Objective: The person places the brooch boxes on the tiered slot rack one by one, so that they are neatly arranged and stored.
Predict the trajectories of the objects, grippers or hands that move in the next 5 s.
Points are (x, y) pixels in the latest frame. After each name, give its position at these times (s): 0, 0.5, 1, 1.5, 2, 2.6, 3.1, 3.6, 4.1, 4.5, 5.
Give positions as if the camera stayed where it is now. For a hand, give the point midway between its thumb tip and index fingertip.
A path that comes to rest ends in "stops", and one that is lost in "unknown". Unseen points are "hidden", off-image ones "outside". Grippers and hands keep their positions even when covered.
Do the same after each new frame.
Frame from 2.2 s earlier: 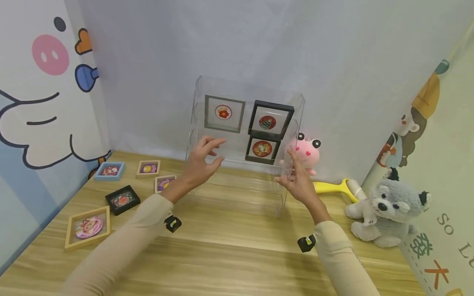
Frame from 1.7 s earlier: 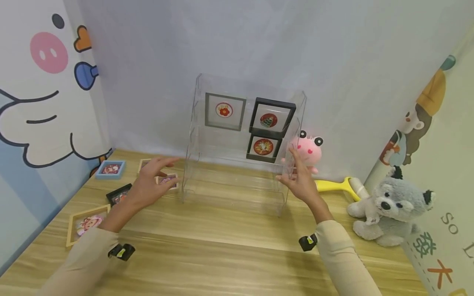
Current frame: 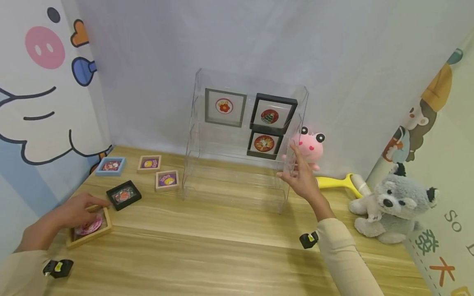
large yellow brooch box with pink badge: (90, 224) (94, 229) (99, 234) (109, 228) (127, 222) (144, 213) (160, 206) (188, 177) (214, 148) (224, 134) (229, 129)

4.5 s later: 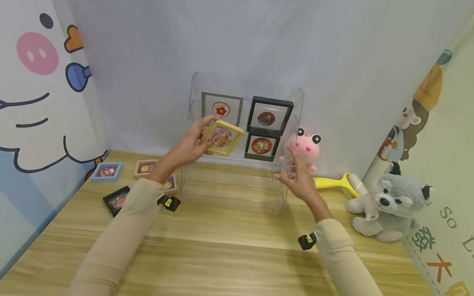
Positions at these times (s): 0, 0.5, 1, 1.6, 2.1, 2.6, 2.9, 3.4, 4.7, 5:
left hand: (214, 132) (219, 127) (221, 128) (220, 126) (219, 127) (217, 127) (217, 130) (211, 132) (195, 127) (171, 140)

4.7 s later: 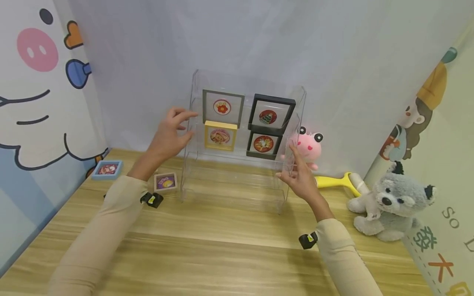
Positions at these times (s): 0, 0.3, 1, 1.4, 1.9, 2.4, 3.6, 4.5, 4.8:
small black brooch box: (121, 198) (121, 198) (122, 199) (123, 198) (123, 198) (124, 196) (134, 186) (183, 166) (204, 161)
left hand: (196, 125) (172, 139) (132, 186) (129, 193) (129, 192) (130, 193) (134, 179) (181, 159) (200, 155)

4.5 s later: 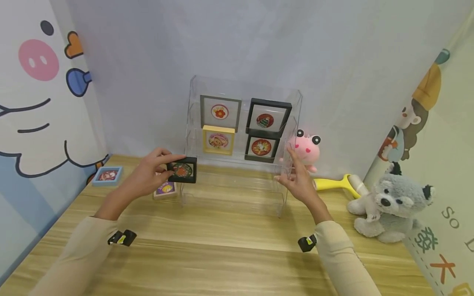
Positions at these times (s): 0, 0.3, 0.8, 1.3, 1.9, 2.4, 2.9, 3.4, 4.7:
small black brooch box: (181, 170) (202, 165) (212, 164) (213, 167) stops
left hand: (179, 164) (199, 159) (210, 156) (211, 161) (209, 163) (200, 157) (171, 165) (169, 181) (166, 184)

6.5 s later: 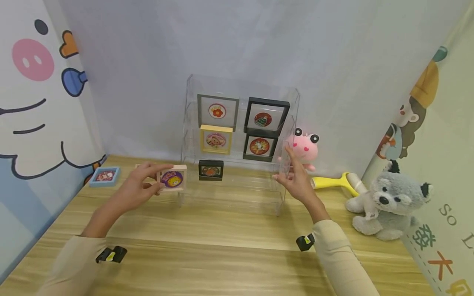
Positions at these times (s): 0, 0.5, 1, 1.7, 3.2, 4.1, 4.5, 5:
small cream brooch box with purple badge: (172, 178) (213, 174) (238, 171) (253, 168) (257, 175) stops
left hand: (170, 175) (209, 172) (234, 169) (246, 164) (250, 168) (215, 150) (173, 145) (153, 159)

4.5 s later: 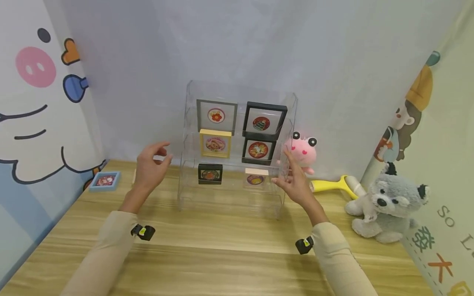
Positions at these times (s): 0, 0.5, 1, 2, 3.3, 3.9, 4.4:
small cream brooch box with purple badge: (144, 176) (144, 176) (146, 175) (149, 175) (146, 186) (143, 192) (144, 191)
left hand: (172, 149) (152, 163) (151, 174) (156, 174) (152, 183) (148, 186) (147, 183)

